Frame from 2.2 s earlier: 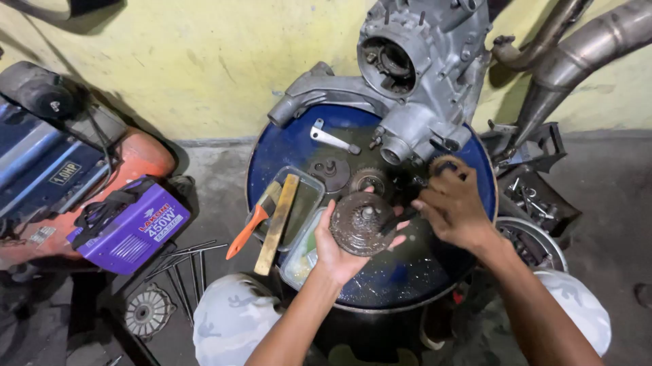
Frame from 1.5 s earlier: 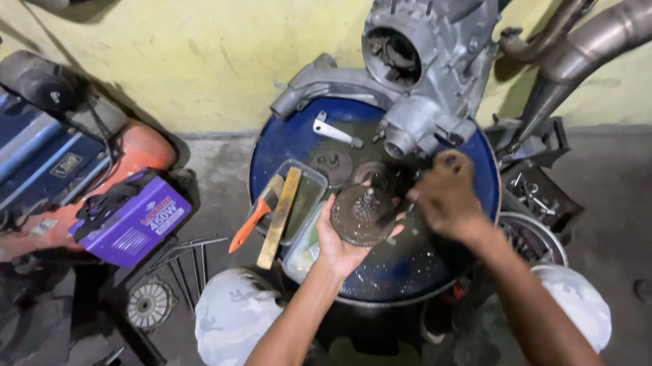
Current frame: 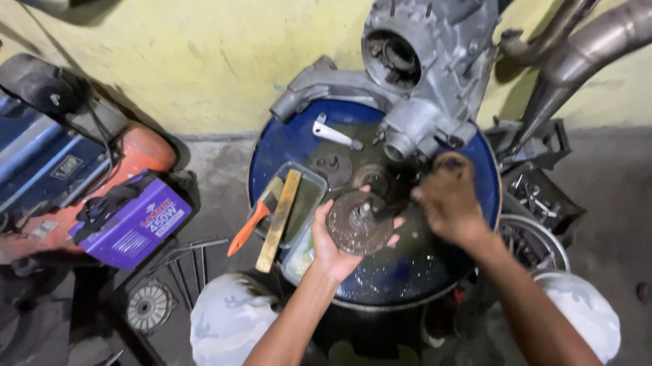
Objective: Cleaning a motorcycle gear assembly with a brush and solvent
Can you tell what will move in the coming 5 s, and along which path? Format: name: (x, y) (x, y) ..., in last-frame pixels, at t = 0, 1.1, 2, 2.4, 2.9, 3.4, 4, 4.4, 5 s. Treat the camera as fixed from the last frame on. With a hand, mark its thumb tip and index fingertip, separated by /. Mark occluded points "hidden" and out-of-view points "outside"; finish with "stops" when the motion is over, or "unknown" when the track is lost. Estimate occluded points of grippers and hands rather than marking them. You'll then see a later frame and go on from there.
metal cluster gear with shaft: (361, 222) (379, 238) (391, 247) (393, 251) (392, 256) stops
small black scrubbing brush: (397, 206) (405, 194) (386, 215) (391, 220) (385, 235) (382, 237) (382, 235) (388, 225) (380, 236)
left hand: (332, 200)/(366, 186) (358, 210)/(392, 208) (373, 213)/(405, 218) (375, 218)/(403, 222) (379, 220)/(405, 229) (378, 224)/(397, 232) (382, 218)/(403, 229) (380, 222)/(404, 232) (380, 220)/(399, 232)
right hand: (413, 192)/(420, 199) (413, 185)/(422, 197) (401, 203)/(408, 212) (406, 208)/(411, 212) (390, 217)/(402, 229) (384, 226)/(403, 229) (385, 217)/(404, 223) (394, 205)/(410, 214) (384, 220)/(398, 226)

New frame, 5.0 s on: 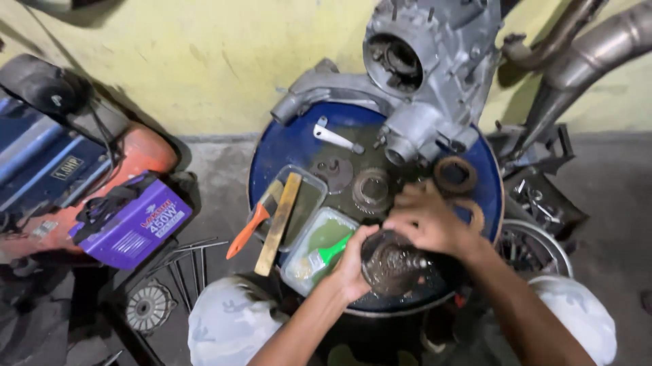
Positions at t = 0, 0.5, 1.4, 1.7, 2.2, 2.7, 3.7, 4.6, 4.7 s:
small black scrubbing brush: (380, 241) (382, 246) (382, 243) (393, 237) (384, 244) (378, 243) (384, 253) (394, 241) (395, 230)
right hand: (384, 225)/(398, 231) (393, 220)/(407, 229) (387, 226)/(404, 237) (396, 219)/(411, 232) (387, 225)/(400, 236) (383, 225)/(396, 238) (380, 234)/(404, 241) (395, 224)/(411, 235) (401, 214)/(414, 223)

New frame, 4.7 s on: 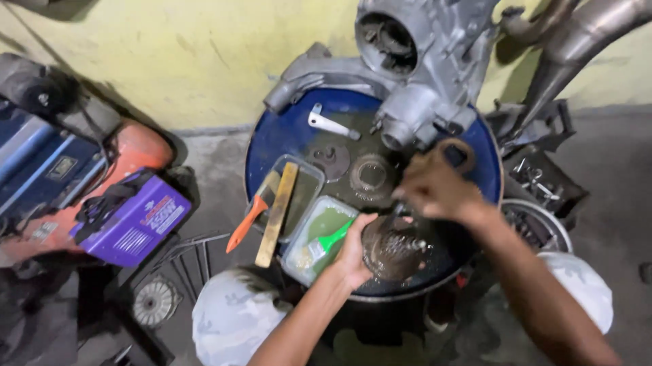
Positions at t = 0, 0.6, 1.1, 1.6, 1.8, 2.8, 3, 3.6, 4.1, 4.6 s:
metal cluster gear with shaft: (393, 246) (389, 246) (389, 245) (393, 244) (391, 245) (389, 243) (390, 246) (390, 257) (386, 248) (374, 248)
small black scrubbing brush: (391, 213) (375, 227) (375, 226) (387, 211) (391, 206) (387, 215) (389, 222) (379, 238) (394, 211) (388, 216)
left hand: (381, 208)/(403, 220) (372, 210)/(390, 217) (373, 212)/(391, 220) (382, 205)/(404, 215) (379, 207)/(400, 215) (370, 211)/(399, 217) (370, 210)/(398, 215) (370, 226)/(393, 223) (368, 215)/(400, 213) (351, 218)/(390, 209)
right hand: (396, 197)/(410, 206) (380, 210)/(399, 219) (387, 189)/(403, 200) (391, 198)/(397, 208) (393, 187)/(407, 195) (392, 208)/(402, 207) (400, 205)/(413, 207) (382, 222)/(396, 225) (415, 187)/(410, 198) (400, 194)/(416, 206)

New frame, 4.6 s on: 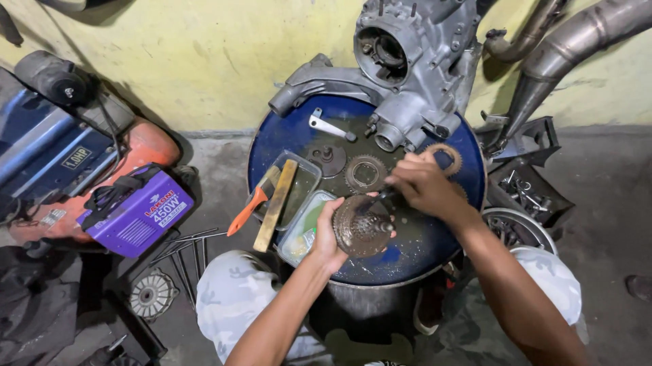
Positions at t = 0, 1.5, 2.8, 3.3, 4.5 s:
metal cluster gear with shaft: (363, 226) (380, 242) (326, 190) (323, 187) (328, 190)
small black scrubbing brush: (376, 199) (363, 221) (368, 193) (359, 205) (336, 206)
left hand: (343, 198)/(378, 193) (361, 208)/(384, 215) (297, 178)/(317, 162) (299, 185)/(309, 160) (300, 184)/(311, 165)
right hand: (387, 179)/(401, 191) (366, 205)/(378, 214) (378, 200)/(386, 213) (371, 205)/(375, 217) (349, 215)/(363, 221)

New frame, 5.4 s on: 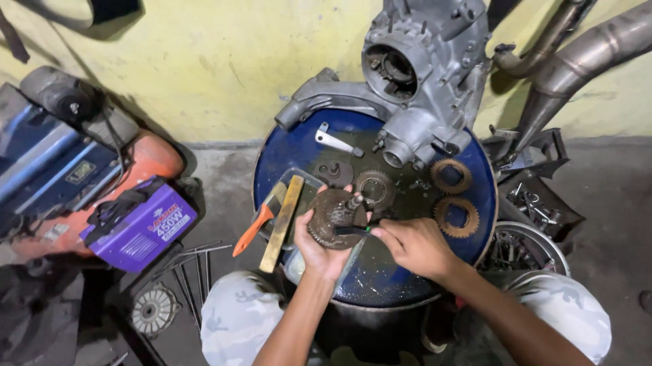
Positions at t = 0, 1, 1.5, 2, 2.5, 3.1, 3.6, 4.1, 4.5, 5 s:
metal cluster gear with shaft: (338, 217) (306, 214) (346, 227) (348, 229) (344, 230) (346, 231) (358, 238) (378, 252) (362, 240) (328, 226)
small black scrubbing brush: (358, 230) (368, 241) (377, 231) (375, 231) (388, 213) (387, 211) (388, 202) (381, 218) (376, 208) (370, 223)
left hand: (311, 211)/(324, 187) (275, 212)/(289, 185) (319, 219)/(338, 198) (320, 219)/(341, 197) (315, 221)/(337, 197) (316, 222)/(340, 195) (322, 216)/(357, 199) (339, 223)/(384, 218) (321, 215)/(366, 207) (294, 213)/(318, 193)
right hand: (376, 228)/(390, 245) (384, 241)/(381, 238) (395, 222)/(403, 225) (390, 220)/(401, 226) (403, 204)/(413, 211) (403, 205)/(408, 210) (398, 195)/(404, 202) (380, 206)/(396, 214) (385, 201)/(397, 211) (385, 226)/(397, 238)

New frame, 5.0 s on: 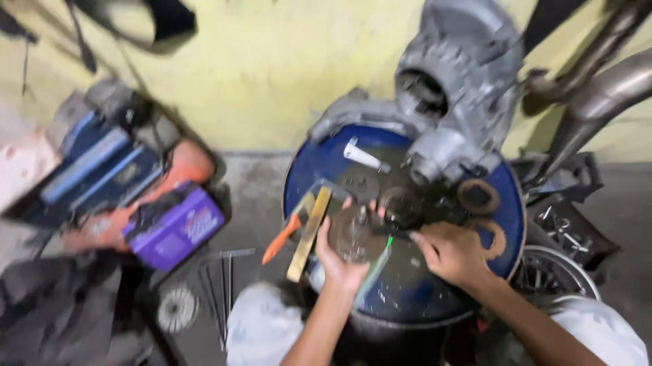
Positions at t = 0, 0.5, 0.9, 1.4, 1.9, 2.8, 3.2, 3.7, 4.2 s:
metal cluster gear with shaft: (358, 233) (357, 229) (373, 234) (358, 228) (354, 224) (380, 234) (382, 235) (380, 234) (376, 232)
small black scrubbing brush: (398, 232) (396, 235) (369, 249) (429, 223) (374, 264) (401, 244) (405, 244) (389, 246) (387, 244)
left hand: (326, 218)/(349, 200) (327, 215)/(348, 198) (343, 220)/(361, 204) (325, 216)/(348, 195) (327, 218)/(339, 190) (352, 220)/(374, 202) (358, 221)/(375, 206) (356, 220)/(371, 206) (352, 219)/(368, 203)
right hand: (414, 235)/(425, 248) (415, 233)/(426, 244) (388, 248)/(397, 256) (437, 222)/(449, 232) (407, 276)/(389, 263) (422, 239)/(427, 240) (421, 236)/(426, 238) (409, 239)/(413, 242) (406, 239)/(413, 244)

